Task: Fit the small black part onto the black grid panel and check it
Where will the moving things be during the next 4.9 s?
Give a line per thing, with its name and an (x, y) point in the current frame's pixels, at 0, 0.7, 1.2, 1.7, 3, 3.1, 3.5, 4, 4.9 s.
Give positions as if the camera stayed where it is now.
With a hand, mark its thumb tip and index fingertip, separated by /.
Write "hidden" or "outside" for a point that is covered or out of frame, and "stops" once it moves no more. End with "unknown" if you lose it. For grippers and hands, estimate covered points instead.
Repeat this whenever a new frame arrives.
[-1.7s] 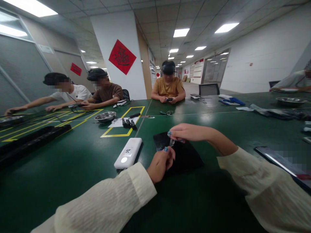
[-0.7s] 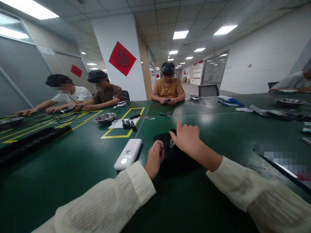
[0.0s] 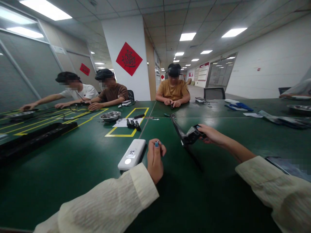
glossy black grid panel with mount: (186, 143) (186, 154) (188, 154) (187, 152) (183, 154) stops
left hand: (157, 144)/(162, 147) (174, 149)/(174, 155) (176, 152)/(179, 154) (178, 152)/(179, 157) (174, 149)/(173, 159) (173, 149)/(172, 154) (173, 155)/(171, 152) (174, 150)/(173, 156) (174, 150)/(173, 156)
right hand: (196, 130)/(193, 129) (193, 147)/(189, 145) stops

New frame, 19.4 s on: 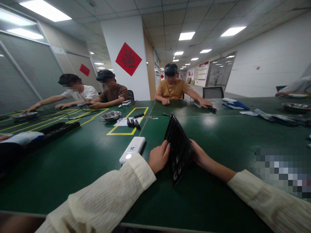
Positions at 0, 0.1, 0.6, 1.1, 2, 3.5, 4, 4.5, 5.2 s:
glossy black grid panel with mount: (179, 149) (179, 149) (179, 149) (179, 149) (178, 148) (178, 149) (173, 157) (173, 154) (169, 157)
right hand: (187, 142)/(183, 141) (187, 142)/(183, 141) (187, 142)/(183, 141) (187, 142)/(183, 141) (186, 143)/(183, 141) (185, 145)/(183, 141) (177, 143)/(181, 130) (177, 141)/(181, 129) (168, 147)/(171, 130)

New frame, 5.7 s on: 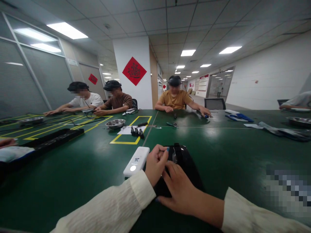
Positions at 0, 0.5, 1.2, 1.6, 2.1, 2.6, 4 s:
glossy black grid panel with mount: (177, 170) (179, 165) (206, 155) (219, 149) (243, 148) (257, 148) (259, 147)
left hand: (169, 150)/(167, 153) (180, 179)/(182, 181) (182, 180)/(184, 180) (183, 183)/(186, 182) (186, 192)/(189, 190) (187, 191)/(189, 190) (185, 184)/(186, 183)
right hand: (158, 202)/(158, 170) (162, 177)/(156, 166) (188, 159)/(185, 150) (203, 152)/(202, 144) (224, 146)/(225, 141) (237, 147)/(237, 142) (240, 145)/(240, 144)

